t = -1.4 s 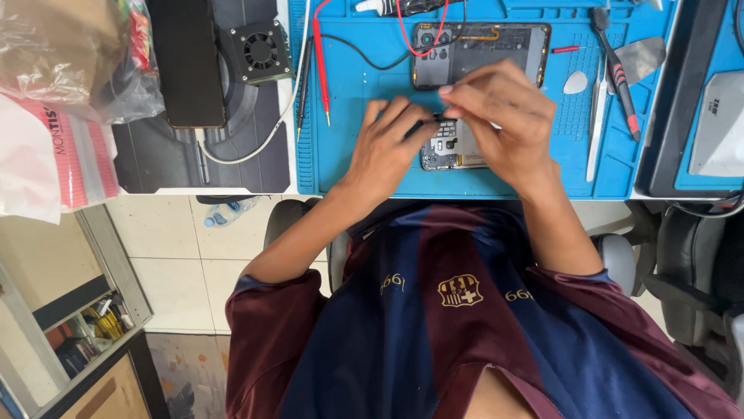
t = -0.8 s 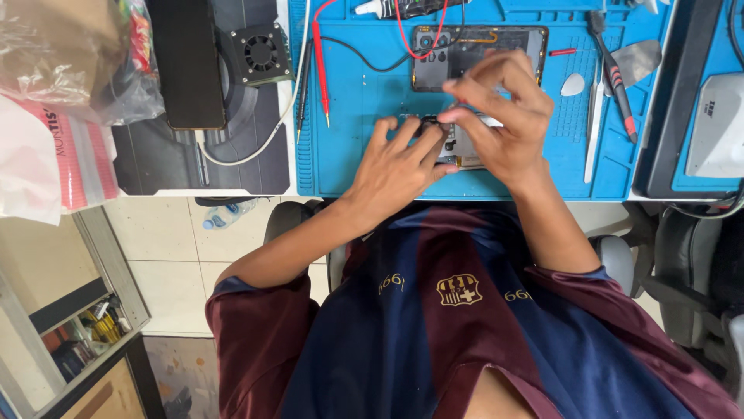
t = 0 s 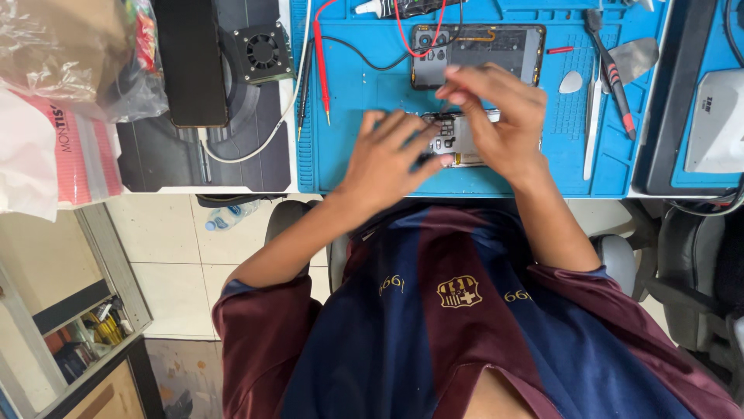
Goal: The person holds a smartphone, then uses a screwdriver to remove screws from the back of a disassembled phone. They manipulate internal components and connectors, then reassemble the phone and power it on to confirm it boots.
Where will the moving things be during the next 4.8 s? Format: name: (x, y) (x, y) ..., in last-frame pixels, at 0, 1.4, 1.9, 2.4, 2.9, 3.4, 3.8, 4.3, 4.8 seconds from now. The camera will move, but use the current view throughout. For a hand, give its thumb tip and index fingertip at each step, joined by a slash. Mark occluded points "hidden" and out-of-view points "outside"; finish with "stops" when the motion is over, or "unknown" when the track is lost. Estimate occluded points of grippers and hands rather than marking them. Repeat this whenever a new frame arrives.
silver precision screwdriver with red cap: (451, 95) (497, 99) (494, 105) (486, 107) (445, 98) (434, 103) (444, 107) (470, 100) (485, 98)
left hand: (446, 156)/(435, 125) (420, 112)/(431, 108) (416, 114)/(426, 113) (413, 112)/(423, 104) (389, 95)/(393, 79) (402, 109)/(405, 97) (422, 125)/(420, 116) (422, 120)/(423, 115) (423, 117)/(425, 117)
right hand: (458, 90)/(455, 67) (513, 98)/(546, 64) (514, 98)/(549, 77) (493, 101)/(526, 84) (447, 96)/(447, 76) (438, 99)/(434, 83) (447, 98)/(453, 80) (476, 93)/(497, 68) (499, 95)/(529, 63)

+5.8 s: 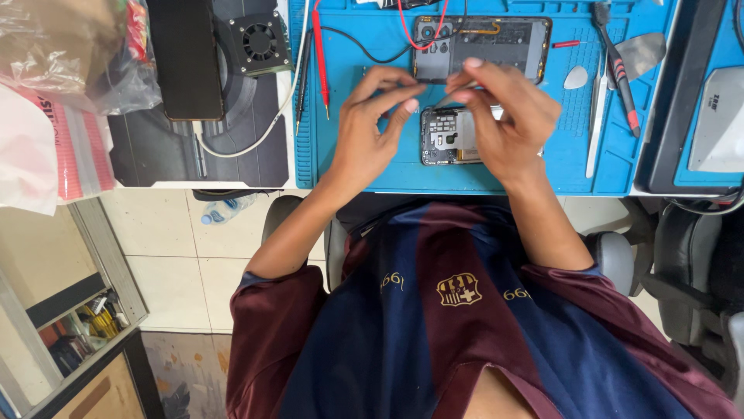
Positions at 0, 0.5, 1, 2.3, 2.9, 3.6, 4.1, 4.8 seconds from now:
silver precision screwdriver with red cap: (458, 93) (447, 90) (446, 96) (456, 95) (448, 90) (441, 99) (447, 95) (433, 101)
left hand: (418, 104)/(423, 90) (410, 106)/(409, 97) (407, 107)/(406, 101) (420, 113)/(422, 101) (406, 100)/(408, 89) (409, 108)/(410, 101) (404, 101)/(405, 97) (413, 100)/(406, 96)
right hand: (462, 85)/(473, 58) (450, 86)/(452, 60) (434, 106)/(448, 73) (454, 90)/(472, 61) (446, 86)/(453, 49) (433, 105)/(431, 77) (433, 101)/(432, 77) (436, 106)/(423, 85)

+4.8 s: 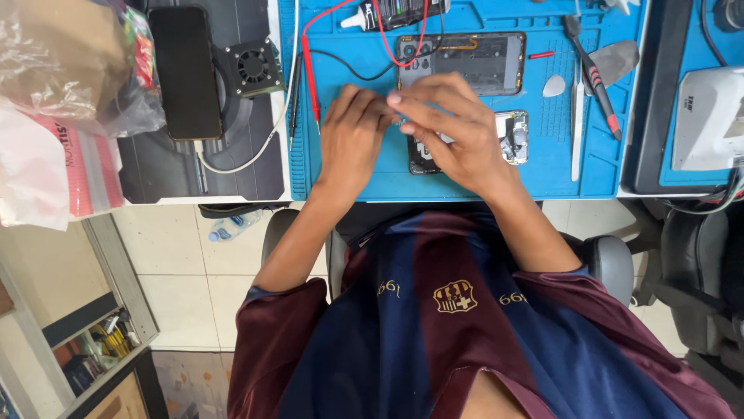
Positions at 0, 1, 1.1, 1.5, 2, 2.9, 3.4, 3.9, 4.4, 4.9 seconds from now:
silver precision screwdriver with red cap: (403, 116) (586, 52) (601, 54) (600, 57) (555, 73) (482, 82) (475, 81) (462, 84) (458, 86) (448, 95)
left hand: (393, 116)/(386, 112) (476, 71)/(478, 61) (481, 67)/(484, 59) (482, 75)/(485, 69) (467, 95)/(468, 85) (445, 114)/(445, 88) (435, 120)/(441, 74) (430, 113)/(440, 73) (428, 110)/(439, 76) (377, 72)/(385, 55)
right hand: (409, 120)/(392, 103) (606, 61)/(677, 12) (623, 63)/(701, 12) (624, 71)/(715, 21) (574, 78)/(643, 25) (503, 74)/(497, 37) (487, 72)/(487, 41) (471, 81)/(460, 59) (463, 85)/(451, 65) (441, 101)/(437, 74)

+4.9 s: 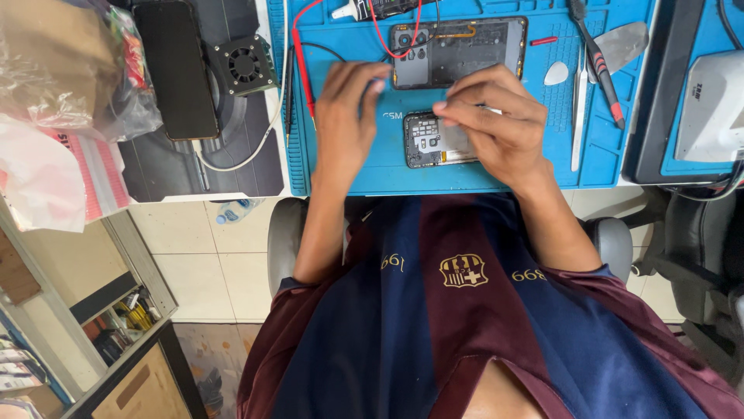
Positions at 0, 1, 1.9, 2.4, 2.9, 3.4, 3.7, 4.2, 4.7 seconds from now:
silver precision screwdriver with red cap: (448, 114) (443, 104) (474, 100) (457, 98) (447, 116) (449, 119) (445, 128) (435, 133) (441, 129)
left hand: (377, 82)/(385, 67) (390, 97)/(384, 91) (435, 120)/(425, 104) (438, 130)/(433, 117) (437, 134)/(432, 115) (435, 128)/(437, 111) (299, 60)/(288, 54) (204, 61)/(120, 21) (230, 65)/(192, 49)
right hand: (441, 118)/(436, 96) (437, 113)/(430, 92) (484, 89)/(494, 62) (465, 93)/(453, 64) (461, 113)/(441, 92) (461, 115)/(441, 100) (442, 129)/(437, 112) (431, 138)/(422, 122) (438, 137)/(429, 118)

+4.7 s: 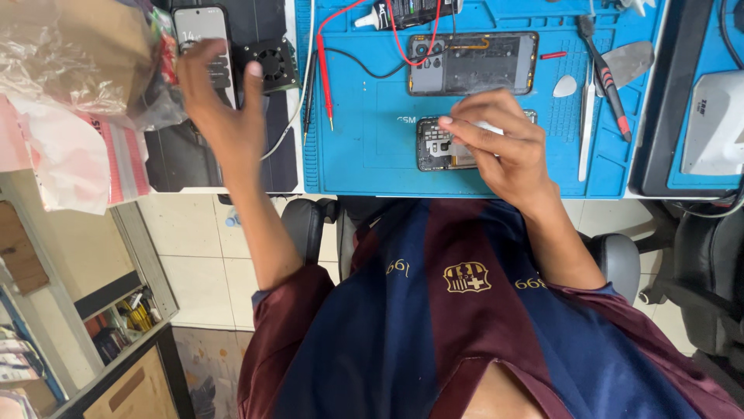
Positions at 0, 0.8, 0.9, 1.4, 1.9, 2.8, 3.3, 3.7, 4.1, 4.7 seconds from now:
silver precision screwdriver with red cap: (451, 133) (453, 131) (452, 135) (571, 87) (645, 66) (574, 80) (513, 87) (495, 92) (442, 118) (442, 119)
left hand: (257, 67)/(225, 49) (411, 71)/(411, 66) (404, 63)/(403, 57) (363, 82)/(359, 79) (464, 80)/(466, 72) (462, 73)/(456, 69) (449, 104)/(438, 90) (435, 110)/(419, 101) (421, 135)/(414, 128) (421, 143)/(416, 131)
right hand: (448, 141)/(440, 122) (452, 139)/(448, 115) (461, 132)/(452, 116) (596, 81)/(626, 48) (680, 62)/(725, 34) (602, 69)/(633, 34) (536, 80)/(560, 43) (509, 85)/(533, 50) (455, 103)/(450, 89) (452, 107)/(446, 92)

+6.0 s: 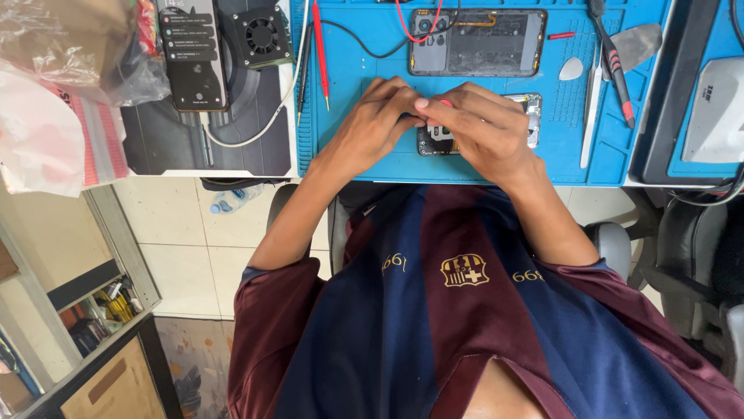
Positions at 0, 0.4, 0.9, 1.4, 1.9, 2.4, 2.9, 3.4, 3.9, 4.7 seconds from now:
silver precision screwdriver with red cap: (439, 111) (435, 115) (439, 115) (500, 85) hidden hidden hidden hidden hidden hidden
vivo smartphone with back cover removed: (479, 125) (480, 125) (480, 124) (487, 125) (536, 76) (566, 30) (554, 21) (559, 11) outside outside
left hand: (422, 122)/(421, 100) (419, 129)/(421, 97) (426, 161)/(423, 90) (435, 159)/(424, 87) (536, 101)/outside (575, 134)/outside (550, 126)/outside (553, 129)/outside (545, 95)/outside (510, 103)/outside
right hand: (436, 109)/(421, 96) (434, 117)/(420, 98) (426, 125)/(423, 100) (498, 88)/(499, 48) (545, 137)/(529, 64) (643, 43)/(533, 7) (613, 43)/(543, 25) (579, 81)/(544, 33) (657, 4)/outside outside

